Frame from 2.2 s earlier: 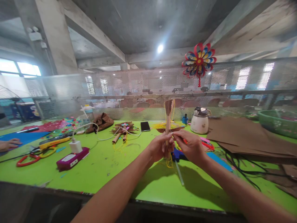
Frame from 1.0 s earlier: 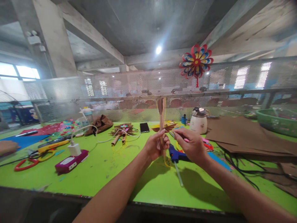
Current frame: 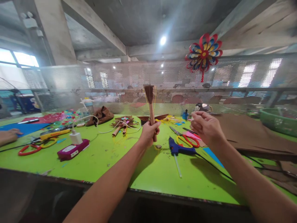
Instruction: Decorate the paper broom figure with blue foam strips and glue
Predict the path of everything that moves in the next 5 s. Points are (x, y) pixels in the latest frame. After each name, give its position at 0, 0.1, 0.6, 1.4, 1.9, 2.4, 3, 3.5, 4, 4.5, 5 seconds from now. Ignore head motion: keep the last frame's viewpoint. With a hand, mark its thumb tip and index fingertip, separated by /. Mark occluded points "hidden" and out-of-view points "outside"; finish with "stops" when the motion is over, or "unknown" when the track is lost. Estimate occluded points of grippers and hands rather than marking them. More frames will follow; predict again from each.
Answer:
brown paper broom with yellow string: (152, 114) (151, 114) (156, 115) (161, 116) (160, 119) (155, 115) (151, 115) (158, 114) (155, 115) stops
left hand: (161, 123)/(157, 123) (160, 125)/(156, 123) (164, 124)/(161, 125) (168, 123)/(168, 128) (165, 124)/(165, 127) (159, 119)/(161, 122) (156, 120)/(157, 121) (160, 117)/(166, 117) (158, 118)/(162, 121) stops
right hand: (192, 115)/(194, 116) (195, 112)/(199, 117) (188, 120)/(189, 120) (163, 143)/(165, 150) (163, 140)/(169, 147) (165, 135)/(162, 138) (161, 154)/(163, 157) (166, 143)/(162, 137) (170, 133)/(172, 146) (167, 152)/(167, 162) (176, 144)/(168, 154)

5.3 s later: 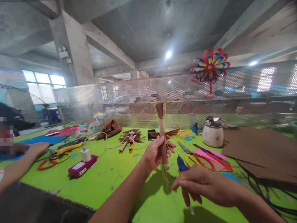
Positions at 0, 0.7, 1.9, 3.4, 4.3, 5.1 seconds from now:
left hand: (164, 138)/(168, 140) (167, 139)/(171, 141) (166, 140)/(167, 140) (168, 139)/(165, 145) (166, 142)/(165, 145) (169, 144)/(165, 147)
right hand: (181, 187)/(173, 196) (179, 156)/(181, 154) (165, 175)/(172, 186) outside (214, 145)/(218, 149) (206, 145)/(206, 150)

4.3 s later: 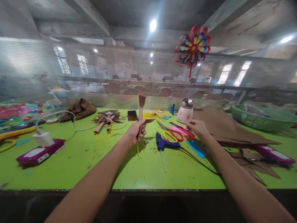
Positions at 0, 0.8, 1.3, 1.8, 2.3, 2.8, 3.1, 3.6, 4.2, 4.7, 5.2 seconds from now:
brown paper broom with yellow string: (141, 118) (144, 103) (143, 99) (133, 90) (137, 88) (136, 83) (137, 88) (139, 101) (142, 102) (146, 102) (140, 115)
left hand: (146, 121)/(145, 124) (149, 122)/(145, 126) (150, 124)/(146, 126) (150, 122)/(146, 125) (151, 125)/(149, 126) (146, 122)/(147, 130) (146, 123)/(146, 131) (145, 121)/(143, 125) (146, 121)/(144, 125) (147, 121)/(145, 124) (146, 127)/(144, 131)
right hand: (185, 122)/(187, 125) (180, 122)/(180, 125) (178, 126)/(178, 128) (173, 128)/(171, 132) (167, 133)/(169, 139) (166, 136)/(168, 142) (169, 132)/(170, 138) (177, 124)/(178, 129) (186, 119)/(186, 122) (191, 132)/(195, 136) (194, 147)/(194, 142)

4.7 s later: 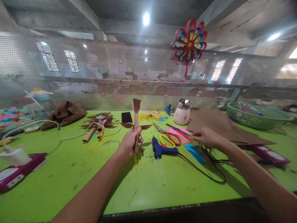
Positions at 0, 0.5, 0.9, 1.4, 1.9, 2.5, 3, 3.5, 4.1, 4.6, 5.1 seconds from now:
brown paper broom with yellow string: (136, 125) (132, 133) (132, 137) (132, 135) (132, 136) (132, 143) stops
blue foam strip: (195, 153) (195, 153) (195, 153) (198, 163) (181, 143) (165, 156) (165, 157) (167, 158) (160, 152) (164, 155) (164, 150)
left hand: (142, 128)/(140, 132) (141, 134)/(139, 138) (141, 136)/(140, 140) (141, 136)/(140, 140) (140, 136)/(138, 140) (138, 138)/(134, 141) (128, 129)/(121, 137) (151, 134)/(151, 139) (155, 140)/(153, 143) (160, 145)/(156, 149) (159, 147)/(156, 149)
right hand: (190, 138)/(194, 141) (193, 152)/(192, 146) (191, 153)/(188, 145) (192, 150)/(195, 149) (176, 126)/(176, 127) (164, 138)/(163, 135) (164, 135)/(166, 138) (162, 134)/(166, 139) (161, 136)/(161, 141) (160, 138)/(165, 144) (162, 134)/(166, 142)

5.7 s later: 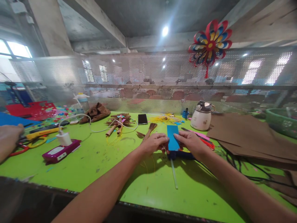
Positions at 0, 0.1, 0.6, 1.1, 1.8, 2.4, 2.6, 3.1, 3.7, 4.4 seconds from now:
blue foam strip: (173, 138) (172, 138) (171, 140) (174, 140) (176, 150) (144, 116) (146, 115) (153, 119) (158, 123) (153, 119)
scissors with yellow and red handles: (184, 143) (184, 143) (184, 143) (184, 143) (184, 143) (184, 143) (184, 143) (179, 140) (179, 139) (187, 126)
left hand: (171, 139)/(168, 144) (169, 135)/(168, 143) (170, 138)/(165, 139) (170, 140)/(167, 142) (171, 153)/(168, 155) (143, 117)/(142, 118) (141, 117)/(140, 118) (151, 123)/(150, 121) (156, 127)/(154, 127) (153, 123)/(148, 126)
right hand: (174, 135)/(175, 143) (173, 136)/(175, 144) (171, 137)/(174, 146) (174, 135)/(176, 144) (172, 142)/(177, 149) (176, 131)/(176, 138) (172, 140)/(175, 146) (181, 138)/(182, 142) (188, 147)/(181, 136) (185, 132)/(186, 123)

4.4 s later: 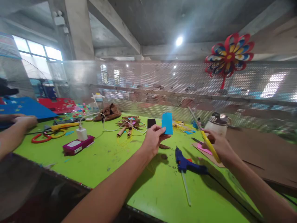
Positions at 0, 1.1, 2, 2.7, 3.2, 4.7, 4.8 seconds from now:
blue foam strip: (167, 124) (170, 120) (158, 123) (164, 123) (169, 125) stops
scissors with yellow and red handles: (204, 136) (186, 161) (193, 148) (183, 153) (181, 154) stops
left hand: (167, 128)/(162, 130) (170, 125)/(164, 129) (154, 121)/(149, 122) (161, 123)/(156, 125) (165, 125)/(161, 126) stops
right hand: (199, 142)/(200, 132) (174, 156)/(174, 153) (185, 150)/(184, 144) (179, 151)/(178, 154) (179, 155)/(176, 155) (178, 153)/(175, 151) (178, 153)/(175, 151)

